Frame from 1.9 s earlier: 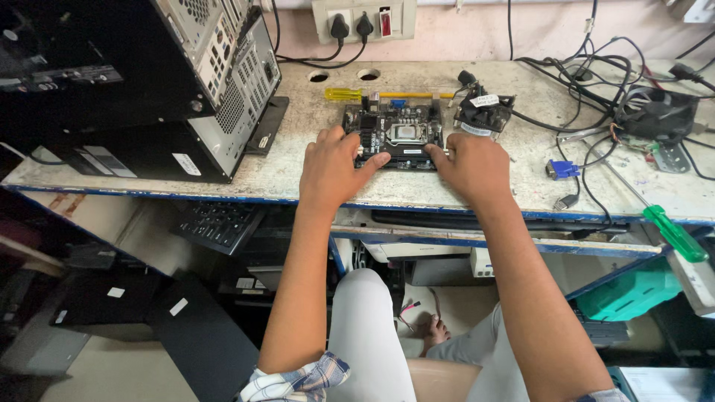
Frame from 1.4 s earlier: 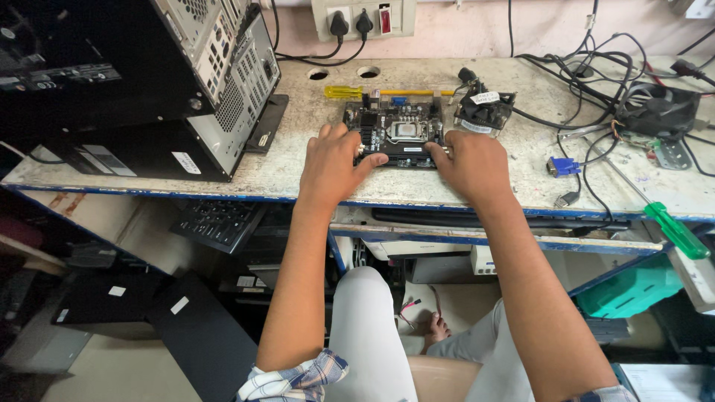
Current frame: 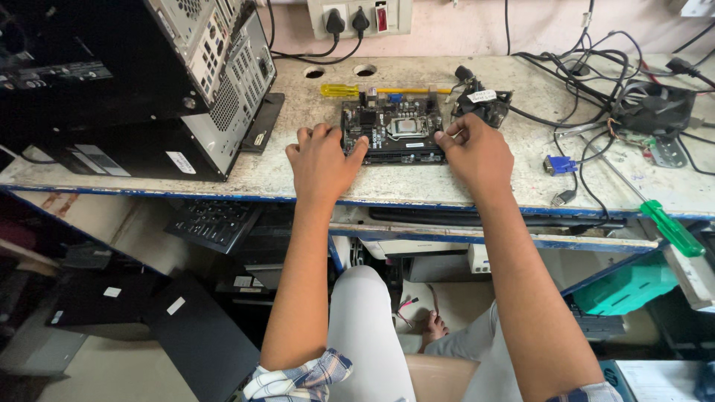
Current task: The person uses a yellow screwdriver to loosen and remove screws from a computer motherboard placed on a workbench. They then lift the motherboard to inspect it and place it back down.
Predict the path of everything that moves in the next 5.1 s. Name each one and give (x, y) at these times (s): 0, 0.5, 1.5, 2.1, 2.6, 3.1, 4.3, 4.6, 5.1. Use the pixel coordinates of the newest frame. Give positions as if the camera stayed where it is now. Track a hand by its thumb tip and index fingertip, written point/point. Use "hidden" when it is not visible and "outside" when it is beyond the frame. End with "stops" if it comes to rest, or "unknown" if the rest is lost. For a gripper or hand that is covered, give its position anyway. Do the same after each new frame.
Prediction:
black computer motherboard: (392, 130) (396, 131) (395, 133) (394, 135) (392, 135) (404, 150) stops
CPU cooler fan with white label: (481, 106) (481, 106) (492, 105) (527, 94) stops
left hand: (364, 143)/(338, 139) (361, 138)/(344, 142) (367, 146)/(345, 128) (363, 139)/(339, 133) (360, 148)/(345, 129) (357, 145)/(352, 134) (350, 151)/(350, 118) (357, 148)/(347, 131) (360, 148)/(351, 133)
right hand: (438, 138)/(454, 138) (464, 120)/(456, 143) (454, 129)/(459, 106) (456, 123)/(468, 99) (438, 141)/(449, 116) (448, 139)/(448, 129) stops

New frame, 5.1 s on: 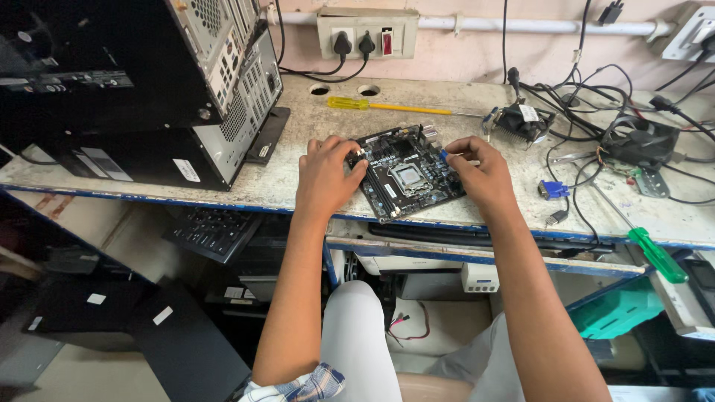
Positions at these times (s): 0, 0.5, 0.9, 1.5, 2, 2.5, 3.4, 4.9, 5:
left hand: (364, 165)/(356, 150) (363, 166)/(359, 149) (367, 167)/(355, 144) (363, 167)/(355, 151) (363, 168)/(353, 154) (362, 166)/(352, 151) (361, 167)/(352, 165) (365, 166)/(353, 149) (365, 166)/(353, 149)
right hand: (451, 160)/(448, 152) (449, 160)/(447, 154) (446, 161)/(447, 154) (399, 220)/(417, 187) (397, 217)/(416, 188) (398, 225)/(418, 188) (440, 172)/(446, 170) (446, 173)/(449, 157) (444, 170)/(449, 156)

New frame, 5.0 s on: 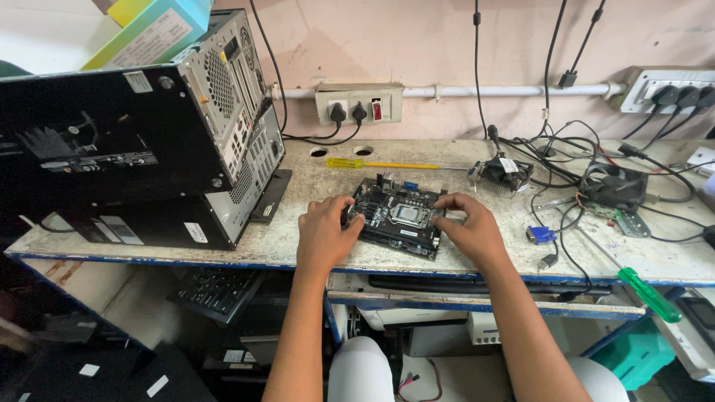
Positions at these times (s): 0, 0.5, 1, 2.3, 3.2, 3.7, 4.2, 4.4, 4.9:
left hand: (361, 219)/(350, 204) (364, 223)/(350, 203) (377, 236)/(372, 224) (379, 238)/(373, 230) (370, 234)/(373, 226) (371, 234)/(373, 226) (368, 230)/(372, 224) stops
right hand: (435, 220)/(438, 207) (421, 246)/(423, 218) (438, 219)/(445, 206) (446, 210)/(453, 204) (456, 212)/(454, 206) (455, 216)/(449, 206) (456, 214)/(452, 202) (461, 215)/(455, 203) (464, 211)/(459, 205)

